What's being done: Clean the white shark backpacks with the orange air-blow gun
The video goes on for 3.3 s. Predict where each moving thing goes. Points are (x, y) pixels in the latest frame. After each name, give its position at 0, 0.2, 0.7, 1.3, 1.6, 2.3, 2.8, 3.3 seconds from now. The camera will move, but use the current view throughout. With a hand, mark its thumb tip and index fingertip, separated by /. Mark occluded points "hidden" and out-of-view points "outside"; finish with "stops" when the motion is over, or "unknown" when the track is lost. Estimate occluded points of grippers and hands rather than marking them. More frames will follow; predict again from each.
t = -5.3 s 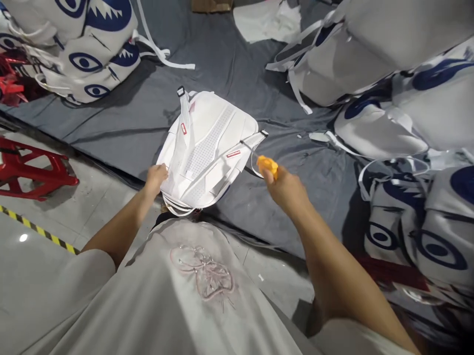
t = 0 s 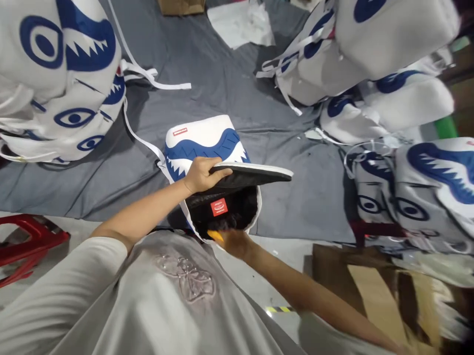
white shark backpack: (211, 176) (207, 175) (203, 172) (216, 178) (231, 173) (230, 170) (222, 164) (227, 168)
orange air-blow gun: (216, 236) (240, 234) (221, 219) (201, 204) (225, 193) (236, 198) (249, 200) (266, 202)
left hand: (231, 167)/(212, 173) (223, 162)/(208, 173) (208, 159)/(196, 173) (217, 165)/(203, 175) (215, 158)/(200, 166) (220, 159)/(213, 161) (217, 247)/(222, 249) (221, 231)/(222, 220)
right hand: (218, 235)/(217, 231) (239, 237)/(241, 233) unknown

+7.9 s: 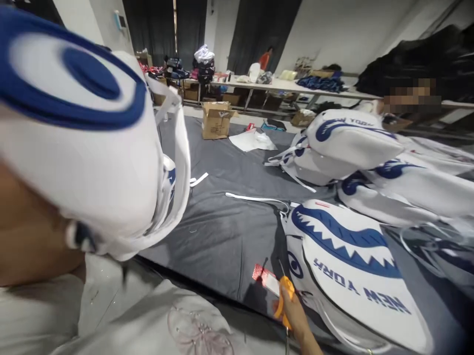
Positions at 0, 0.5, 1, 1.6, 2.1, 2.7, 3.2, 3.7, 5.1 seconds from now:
orange air-blow gun: (284, 295) (277, 275) (270, 258) (274, 230) (267, 228) (224, 255) (246, 223) (234, 210) (225, 236)
white shark backpack: hidden hidden (201, 246) (207, 239) (233, 233) (230, 226) (228, 226) hidden (228, 220)

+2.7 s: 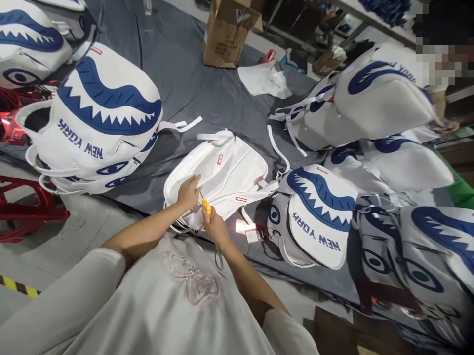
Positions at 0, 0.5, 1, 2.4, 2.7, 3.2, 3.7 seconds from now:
orange air-blow gun: (207, 208) (235, 181) (226, 165) (211, 191) (220, 195) stops
white shark backpack: (218, 182) (216, 181) hidden (216, 176) (223, 173) (226, 170) (227, 165)
left hand: (197, 189)/(200, 179) (182, 175)/(193, 185) unknown
right hand: (205, 212)/(206, 212) (234, 181)/(236, 187) (224, 166)/(229, 172) (209, 193)/(211, 197) (219, 194)/(217, 200) stops

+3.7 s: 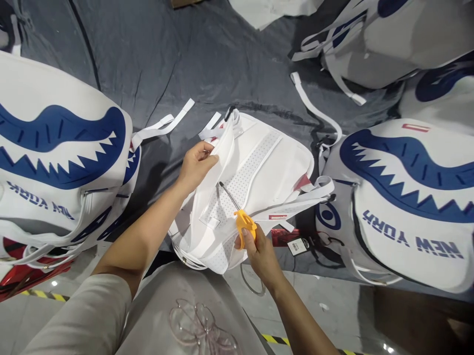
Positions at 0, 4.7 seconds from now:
orange air-blow gun: (245, 226) (144, 220)
white shark backpack: (243, 187) (147, 199)
left hand: (217, 157)/(213, 155) (118, 197)/(118, 188)
right hand: (242, 228)/(238, 231) (139, 190)/(146, 192)

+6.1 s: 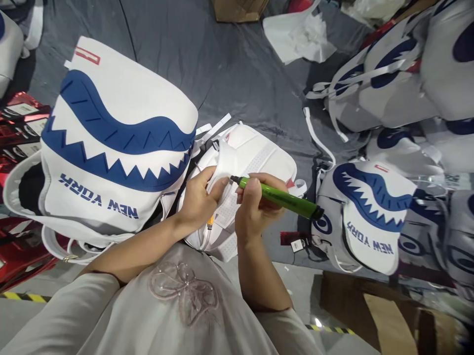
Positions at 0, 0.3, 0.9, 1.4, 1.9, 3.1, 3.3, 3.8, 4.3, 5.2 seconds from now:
white shark backpack: (244, 177) (248, 178) (253, 180) (253, 180) (255, 179) (255, 177) stops
green marker pen: (278, 196) (274, 193) (271, 194) (274, 193) (271, 192) (270, 194) (270, 196) (264, 196) (264, 194) (261, 196)
left hand: (227, 177)/(227, 175) (232, 180)/(232, 177) (233, 181)/(234, 179) (233, 182)/(232, 185) (233, 182)/(226, 191) (234, 182)/(229, 184) (236, 183)/(230, 184) (234, 181)/(229, 183) (233, 180)/(229, 184) (233, 180)/(229, 179)
right hand: (249, 179)/(248, 179) (247, 176)/(247, 178) (243, 178)/(245, 180) (246, 177)/(245, 180) (247, 177)/(244, 181) (248, 179)/(246, 181) (243, 181)/(244, 181) (239, 179)/(242, 178) (242, 178)/(242, 178) (241, 182)/(243, 181)

